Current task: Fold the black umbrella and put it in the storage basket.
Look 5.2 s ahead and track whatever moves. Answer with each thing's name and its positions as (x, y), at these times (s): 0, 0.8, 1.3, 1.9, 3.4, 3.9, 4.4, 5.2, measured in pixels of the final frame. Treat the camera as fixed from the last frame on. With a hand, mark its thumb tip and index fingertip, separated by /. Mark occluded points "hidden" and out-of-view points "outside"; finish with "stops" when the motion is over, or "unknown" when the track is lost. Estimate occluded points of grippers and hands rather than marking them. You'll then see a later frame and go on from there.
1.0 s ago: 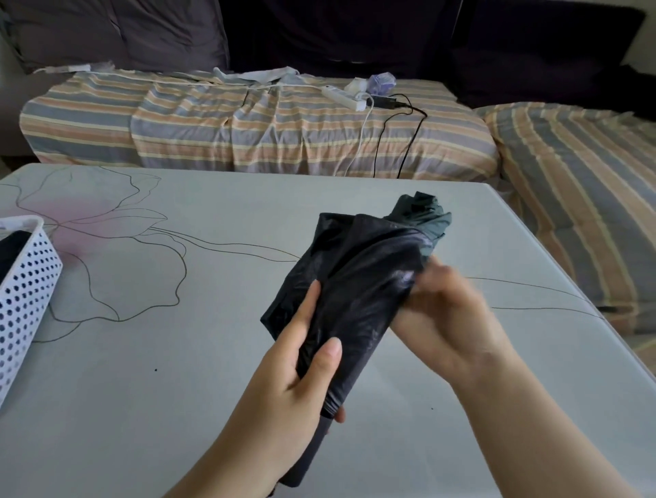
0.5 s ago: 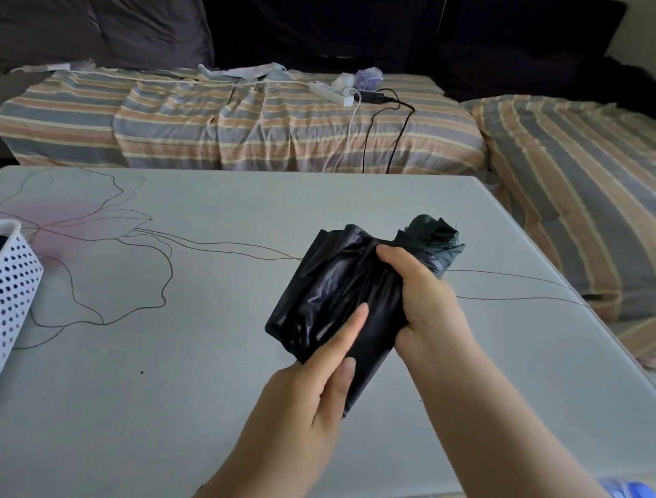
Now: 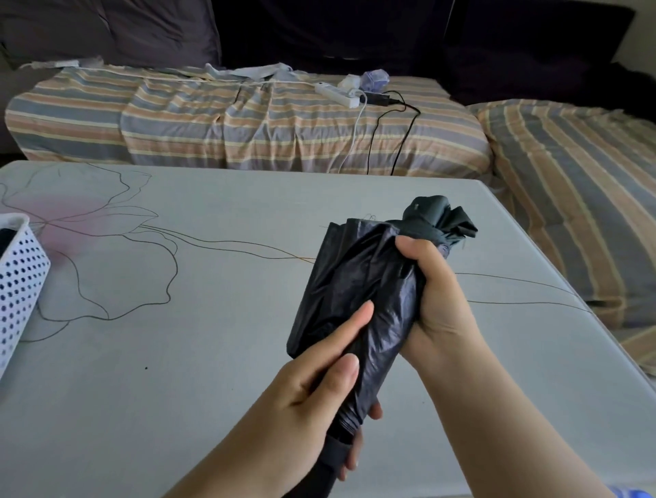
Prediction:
black folding umbrella: (369, 323) (368, 334) (358, 340) (364, 337) (341, 339) (310, 327) (289, 326) (302, 337)
left hand: (366, 354)/(379, 302) (359, 344)/(333, 287) (365, 362)/(356, 291) (385, 395)/(360, 297) (350, 375)/(349, 280) (319, 348)/(311, 264) (297, 339)/(291, 258) (308, 355)/(302, 279)
right hand: (388, 243)/(354, 239) (374, 267)/(384, 259) (360, 264)/(358, 267) (359, 275)/(361, 268) (349, 292)/(328, 247) (361, 265)/(349, 317) (360, 300)/(347, 304) (343, 284)/(349, 296)

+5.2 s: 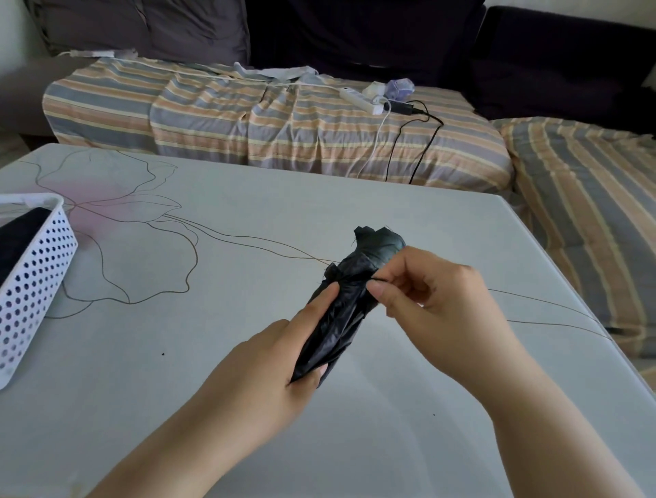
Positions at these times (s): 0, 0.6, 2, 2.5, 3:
black folding umbrella: (326, 337) (328, 347) (322, 350) (290, 343) outside
left hand: (327, 356)/(332, 279) (328, 365)/(332, 298) (276, 415)/(342, 332) (305, 356)/(292, 304) outside
right hand: (369, 288)/(376, 300) (376, 313)/(373, 321) (362, 315)/(344, 307) (332, 278)/(329, 289) outside

